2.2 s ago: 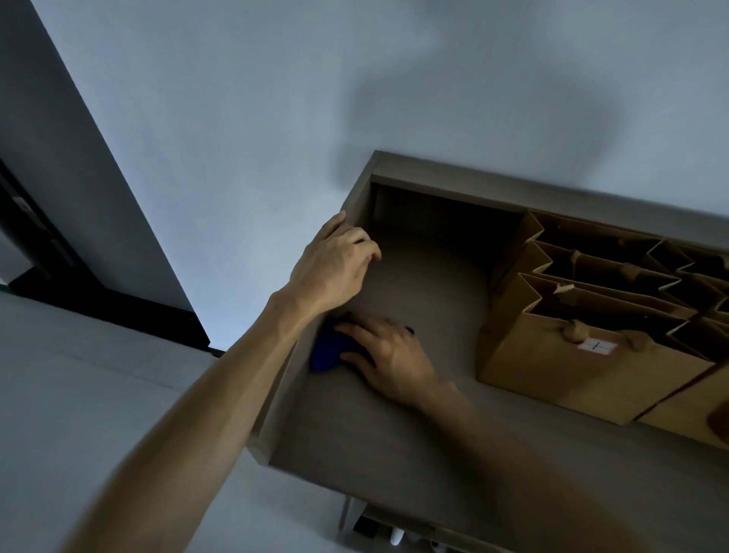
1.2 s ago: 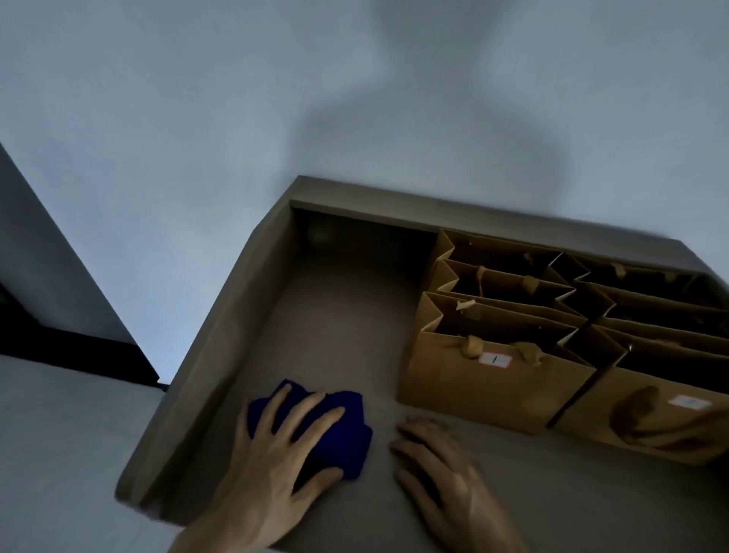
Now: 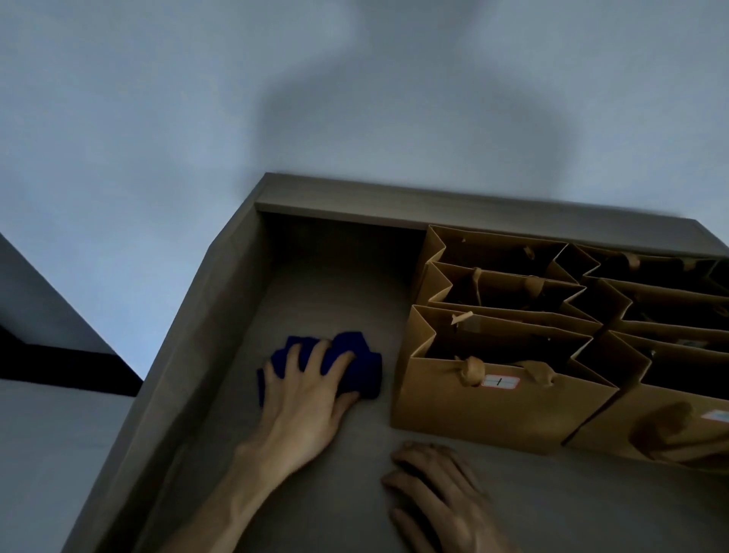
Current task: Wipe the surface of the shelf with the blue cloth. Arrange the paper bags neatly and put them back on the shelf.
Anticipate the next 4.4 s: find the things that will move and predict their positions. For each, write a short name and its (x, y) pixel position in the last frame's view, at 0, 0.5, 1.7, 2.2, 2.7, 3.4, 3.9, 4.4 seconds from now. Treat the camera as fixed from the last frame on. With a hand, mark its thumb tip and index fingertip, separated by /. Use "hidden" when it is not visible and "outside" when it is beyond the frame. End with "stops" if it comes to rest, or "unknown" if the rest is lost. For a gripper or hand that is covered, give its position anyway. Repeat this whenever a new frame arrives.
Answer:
blue cloth: (325, 367) (334, 285) (354, 507) outside (485, 551) (505, 194) (486, 186) (487, 193)
left hand: (357, 389)/(349, 346) (358, 287)/(353, 266) outside/(374, 503) outside/(485, 493) outside/(494, 490) (462, 210)/(500, 155) (449, 196)/(473, 160) (446, 180)/(449, 159)
right hand: (387, 514)/(381, 481) (390, 499)/(384, 482) (455, 474)/(442, 463) outside/(480, 484) outside (533, 222)/(529, 167) (508, 207)/(501, 171) (534, 195)/(529, 170)

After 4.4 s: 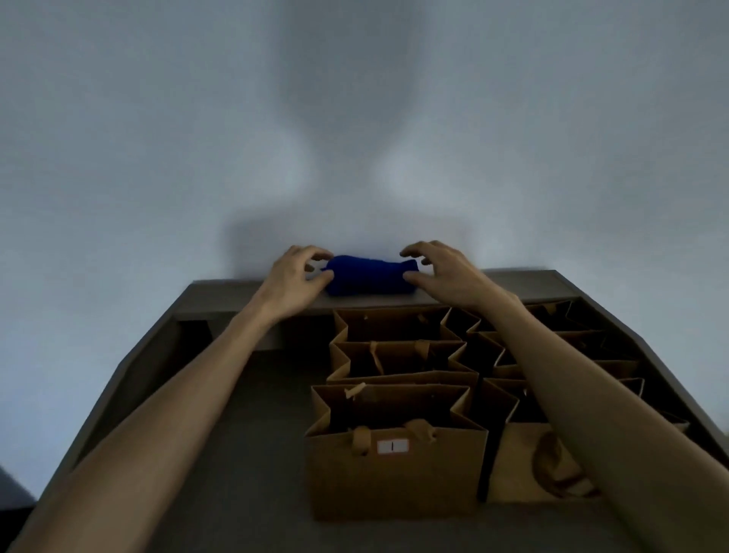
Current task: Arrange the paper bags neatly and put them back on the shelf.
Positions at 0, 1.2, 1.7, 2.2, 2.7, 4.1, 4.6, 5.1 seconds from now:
brown paper bag labeled 1: (394, 456) (394, 466) (361, 521) outside stops
brown paper bag labeled 2: (401, 361) (401, 361) (401, 361) (401, 361) (400, 394) (367, 431) stops
brown paper bag labeled 3: (396, 325) (396, 325) (396, 325) (396, 325) (396, 325) (393, 347) (382, 344) (369, 356)
left hand: (332, 271)/(333, 255) (332, 450)/(356, 424) (291, 466)/(312, 446) (281, 467)/(302, 451) (359, 382)/(370, 366) (356, 349)/(367, 331) (333, 332)/(348, 321) (316, 372)/(332, 358)
right hand: (406, 273)/(401, 253) (438, 430)/(427, 422) (416, 479)/(402, 464) (422, 485)/(411, 463) (439, 370)/(429, 359) (431, 343)/(420, 331) (421, 325)/(409, 319) (411, 368)/(402, 358)

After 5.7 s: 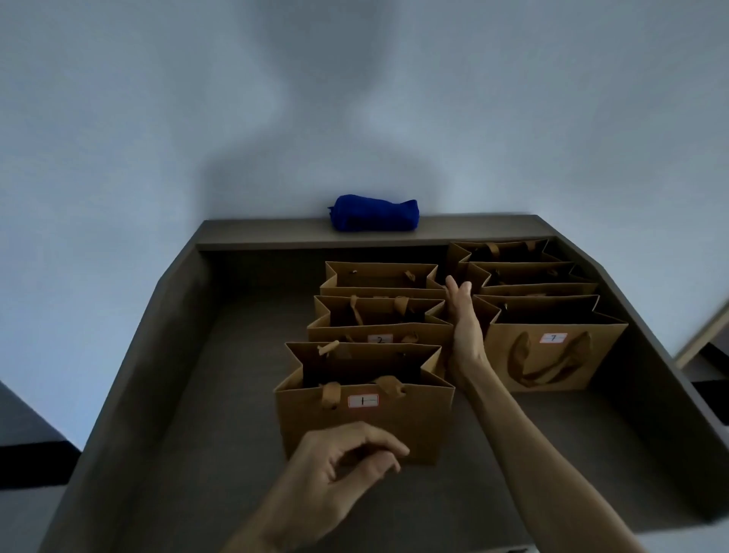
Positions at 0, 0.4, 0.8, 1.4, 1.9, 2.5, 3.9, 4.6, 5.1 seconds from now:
brown paper bag labeled 1: (363, 405) (365, 404) (321, 387) (240, 371) (238, 371) (212, 369) stops
brown paper bag labeled 2: (382, 325) (381, 325) (343, 310) (253, 297) (245, 296) (234, 296) stops
brown paper bag labeled 3: (382, 278) (383, 280) (345, 270) (256, 261) (252, 260) stops
brown paper bag labeled 7: (549, 344) (549, 344) (549, 344) (549, 344) (549, 344) (549, 344) (411, 342) (396, 349) (396, 349)
brown paper bag labeled 5: (531, 277) (531, 277) (531, 277) (531, 277) (531, 277) (531, 277) (531, 277) (510, 313) (514, 324)
left hand: (393, 454)/(408, 443) (401, 467)/(413, 454) (346, 422)/(358, 423) (236, 380)/(264, 400) (252, 384)/(276, 399) (477, 351)/(486, 341) (389, 308)/(388, 306) (475, 289)/(476, 285) (513, 289)/(514, 289)
right hand: (464, 288)/(450, 280) (449, 288)/(434, 295) (406, 287)/(399, 290) (313, 272)/(301, 282) (316, 269)/(298, 272) (506, 256)/(490, 255) (448, 312)/(442, 310) (556, 275)/(542, 268) (570, 292)/(551, 292)

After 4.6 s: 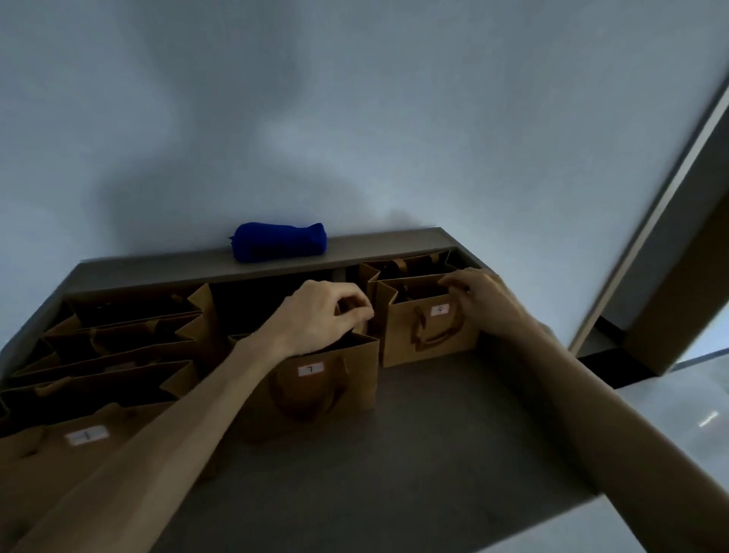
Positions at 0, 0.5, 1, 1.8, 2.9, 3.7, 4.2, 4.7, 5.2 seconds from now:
brown paper bag labeled 5: (428, 322) (440, 330) (459, 348) (354, 412) (301, 368) (314, 370) stops
brown paper bag labeled 4: (410, 269) (410, 269) (410, 269) (410, 269) (410, 269) (411, 294) (420, 300) (445, 310) (459, 377)
left hand: (371, 313)/(374, 307) (415, 305)/(418, 303) (423, 309)/(427, 305) (309, 405)/(324, 388) (257, 349)/(266, 341) (384, 285)/(383, 274) (391, 280)/(396, 277) (405, 272)/(408, 269) (419, 340)/(428, 334)
right hand: (451, 287)/(440, 281) (466, 301)/(451, 302) (486, 303)/(467, 306) (385, 375)/(367, 374) (318, 343)/(310, 332) (439, 275)/(429, 261) (450, 276)/(435, 272) (473, 264)/(458, 261) (497, 329)/(479, 323)

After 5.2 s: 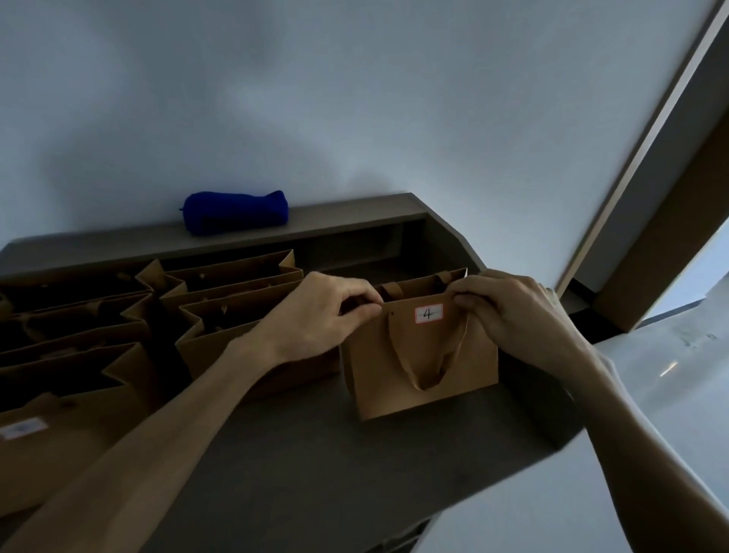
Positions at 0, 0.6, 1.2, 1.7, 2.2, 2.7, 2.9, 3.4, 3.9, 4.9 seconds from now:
brown paper bag labeled 1: (57, 431) (57, 431) (57, 431) (57, 431) (57, 431) (57, 431) (57, 439) (58, 422) (19, 451) (19, 451)
brown paper bag labeled 2: (74, 328) (74, 328) (74, 328) (74, 328) (74, 328) (74, 328) (74, 328) (74, 328) (74, 328) (12, 345)
brown paper bag labeled 5: (233, 331) (233, 331) (233, 331) (232, 300) (228, 296) (186, 298) stops
brown paper bag labeled 4: (423, 345) (270, 387) (261, 396) (255, 374) (253, 366) (257, 373) stops
left hand: (379, 309)/(390, 304) (210, 382)/(227, 365) (219, 469)/(232, 447) (234, 435)/(238, 422) (212, 440)/(220, 423) outside outside outside/(29, 343) outside/(1, 366) outside
right hand: (461, 295)/(443, 290) (310, 352)/(299, 346) (370, 298)/(359, 287) (312, 278)/(297, 285) (301, 278)/(286, 287) (151, 295)/(139, 284) (24, 393)/(41, 376) (53, 360)/(54, 358) (9, 365)/(20, 366) (72, 336)/(80, 329)

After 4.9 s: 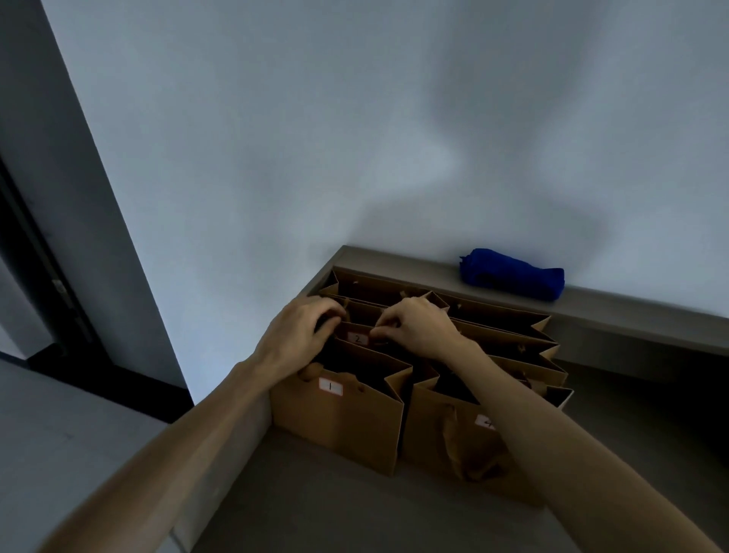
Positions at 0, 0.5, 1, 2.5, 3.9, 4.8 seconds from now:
brown paper bag labeled 2: (362, 326) (375, 328) stops
left hand: (337, 318)/(344, 309) (352, 302)/(356, 292) (348, 313)/(353, 309) (424, 340)/(434, 337) (469, 389)/(482, 378) (471, 351)/(476, 330)
right hand: (373, 330)/(375, 326) (397, 313)/(396, 306) (388, 305)/(386, 303) (517, 395)/(510, 389) (540, 357)/(530, 353) (510, 361)/(506, 361)

